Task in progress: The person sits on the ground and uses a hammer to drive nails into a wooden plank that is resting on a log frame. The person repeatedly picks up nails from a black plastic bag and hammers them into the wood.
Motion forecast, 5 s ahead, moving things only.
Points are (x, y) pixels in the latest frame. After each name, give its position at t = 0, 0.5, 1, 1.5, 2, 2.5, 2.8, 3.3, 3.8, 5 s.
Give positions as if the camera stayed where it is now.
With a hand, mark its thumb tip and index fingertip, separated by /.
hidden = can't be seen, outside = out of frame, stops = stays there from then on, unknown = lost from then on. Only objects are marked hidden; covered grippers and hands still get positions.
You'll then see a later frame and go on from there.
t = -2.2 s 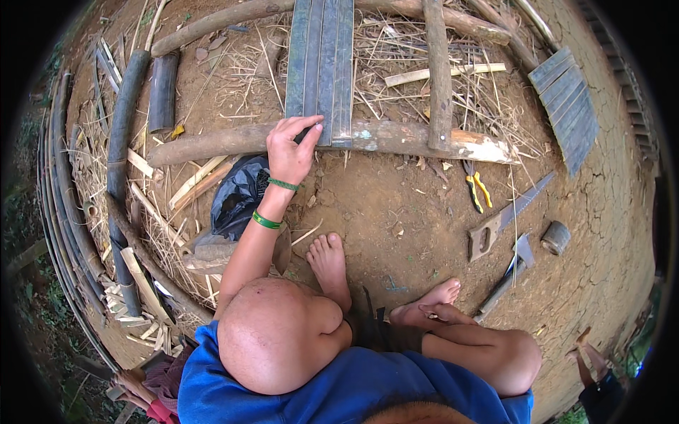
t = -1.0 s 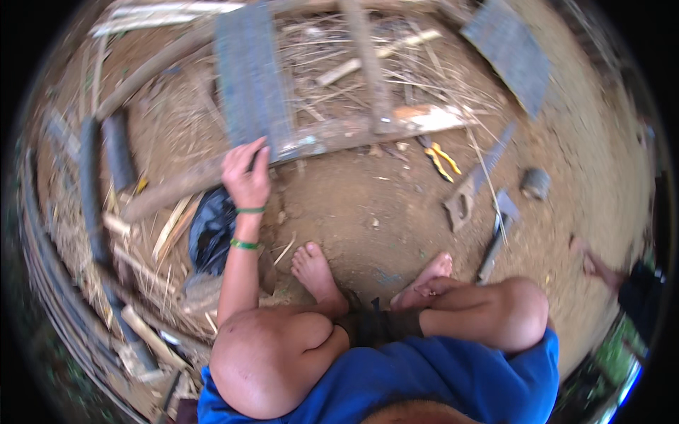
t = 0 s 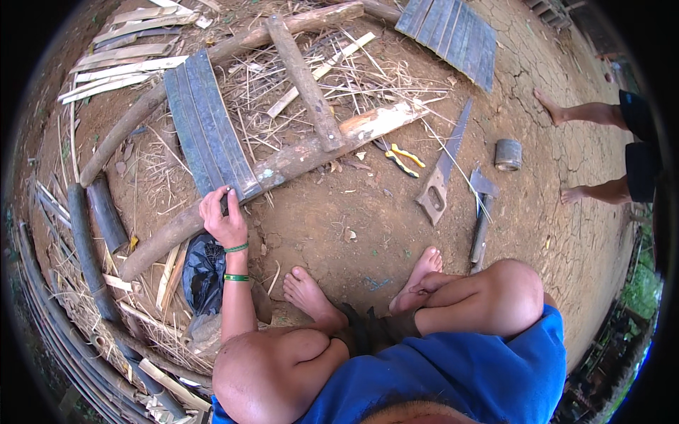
left hand: (230, 192)/(226, 189) (231, 193)/(227, 189) (229, 192)/(224, 189) (234, 191)/(229, 188) (237, 189)/(231, 185) (240, 187)/(234, 183) (204, 198)/(200, 196) (126, 281)/(129, 285) stops
right hand: (454, 322)/(445, 300) (422, 280)/(418, 264) (296, 145)/(326, 93) (316, 135)/(328, 84) (321, 132)/(329, 81) (320, 133)/(332, 80) (343, 126)/(341, 107) (376, 142)/(356, 112) (379, 139)/(360, 110) (430, 83)/(431, 87)

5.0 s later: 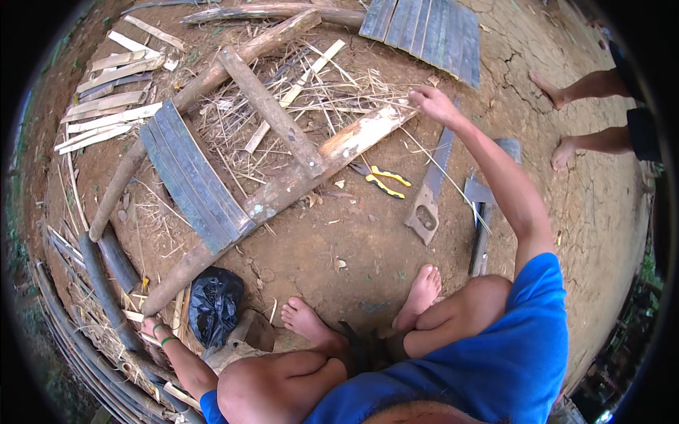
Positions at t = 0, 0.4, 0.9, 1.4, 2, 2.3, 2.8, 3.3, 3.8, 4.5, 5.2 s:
wooden log frame: (284, 191) (280, 195) (284, 191) (279, 194) (287, 187) (282, 188) (292, 179) (278, 193) (299, 178) (270, 207) (278, 197)
left hand: (144, 316)/(147, 313) (147, 312)/(148, 313) (148, 308)/(149, 311) (147, 311)/(148, 313) (148, 309)/(150, 308) (150, 308)/(150, 308) (148, 310)/(146, 312) (146, 312)/(148, 312) (147, 308)/(147, 309) (139, 302)/(139, 307) (143, 301)/(143, 306)
right hand: (409, 89)/(412, 92) (393, 105)/(401, 102) (394, 105)/(401, 105) (392, 105)/(400, 106) (392, 104)/(401, 103) (392, 101)/(403, 101) (404, 75)/(406, 85) (379, 96)/(389, 92) (408, 63)/(406, 80) (382, 106)/(399, 115) (376, 90)/(396, 105)

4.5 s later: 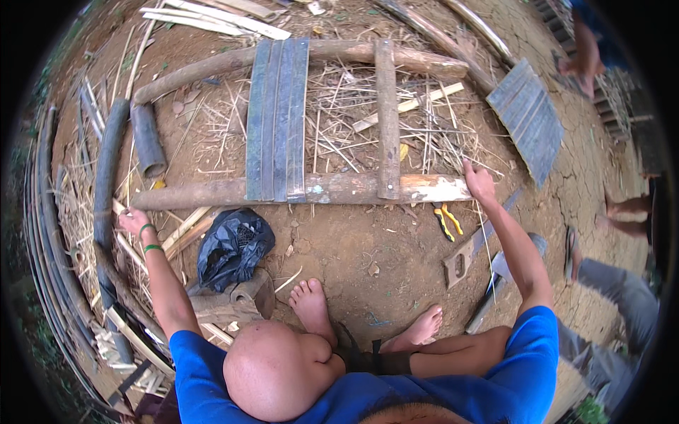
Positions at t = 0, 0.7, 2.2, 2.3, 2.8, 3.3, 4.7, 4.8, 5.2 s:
wooden log frame: (343, 188) (357, 184) (358, 182) (363, 182) (362, 181) (358, 180) stops
left hand: (135, 203)/(131, 208) (141, 204)/(137, 209) (137, 197)/(132, 201) (138, 196)/(134, 201) (136, 194)/(133, 198) (130, 199)/(128, 203) (288, 174)/(287, 169) (293, 177)/(292, 170) (295, 181)/(294, 174)
right hand: (467, 161)/(472, 175) (469, 146)/(474, 166) (438, 163)/(441, 161) (438, 161)/(441, 160) (394, 174)/(412, 130) (392, 168)/(406, 126) (390, 159)/(411, 127) stops

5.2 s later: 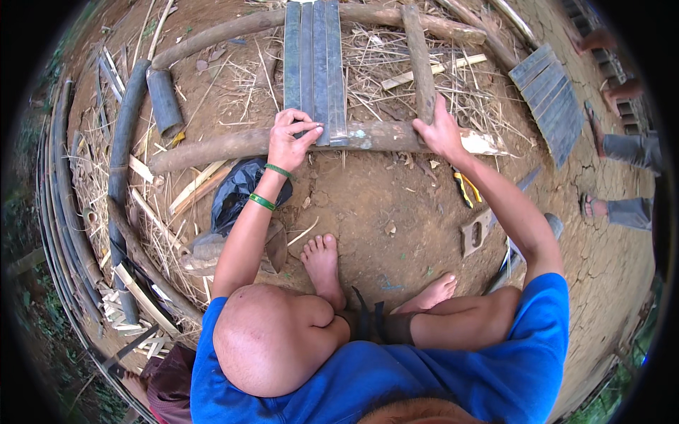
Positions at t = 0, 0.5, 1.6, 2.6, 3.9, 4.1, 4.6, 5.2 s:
hatchet used as a hammer: (506, 265) (506, 265) (506, 265) (511, 260) (351, 122) (332, 129) (327, 124) (342, 123)
left hand: (318, 131)/(317, 125) (310, 132)/(312, 126) (311, 131)/(312, 125) (303, 134)/(305, 129) (316, 136)/(316, 131) stops
right hand: (416, 118)/(434, 94) (413, 119)/(433, 90) (411, 119)/(433, 95) (491, 280)/(502, 284) (379, 170)/(386, 152) (366, 173)/(374, 151) (361, 174)/(369, 155) (369, 172)/(380, 165)

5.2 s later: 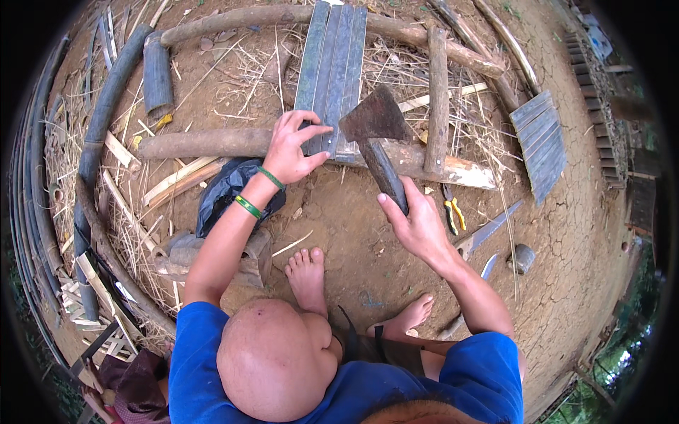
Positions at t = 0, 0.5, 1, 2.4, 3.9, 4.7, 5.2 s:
hatchet used as a hammer: (377, 146) (367, 150) (354, 152) (349, 154) (378, 223) stops
left hand: (319, 149)/(327, 128) (323, 126)/(334, 106) (321, 124)/(334, 104) (318, 118)/(333, 104) (312, 92)/(312, 81) (315, 93)/(316, 86) (313, 87)/(316, 83)
right hand: (382, 197)/(390, 190) (382, 200)/(389, 184) (371, 205)/(377, 184) (370, 199)/(382, 192) (356, 120)/(363, 113) (345, 110)/(342, 115) (345, 109)/(343, 114)

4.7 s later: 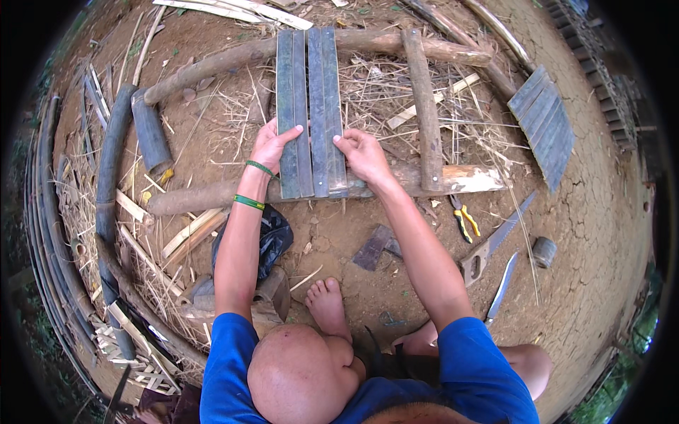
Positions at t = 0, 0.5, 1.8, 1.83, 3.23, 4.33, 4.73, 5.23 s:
hatchet used as a hammer: (382, 246) (382, 246) (382, 246) (382, 246) (382, 246) (386, 249) (355, 266) (355, 266)
black plastic bag of nails: (265, 238) (265, 238) (265, 238) (265, 238) (246, 240) (240, 242) stops
left hand: (302, 127)/(303, 118) (299, 122)/(303, 115) (301, 130)/(301, 126) (301, 131)/(301, 126) (231, 244)/(219, 225) (305, 178)/(303, 171) (298, 177)/(296, 170) (299, 173)/(297, 167)
right hand: (335, 138)/(335, 143) (335, 138)/(335, 142) (340, 131)/(348, 129) (338, 132)/(350, 127) (268, 236)/(265, 232) (397, 269)/(399, 254) (304, 203)/(305, 172) (305, 199)/(307, 153)

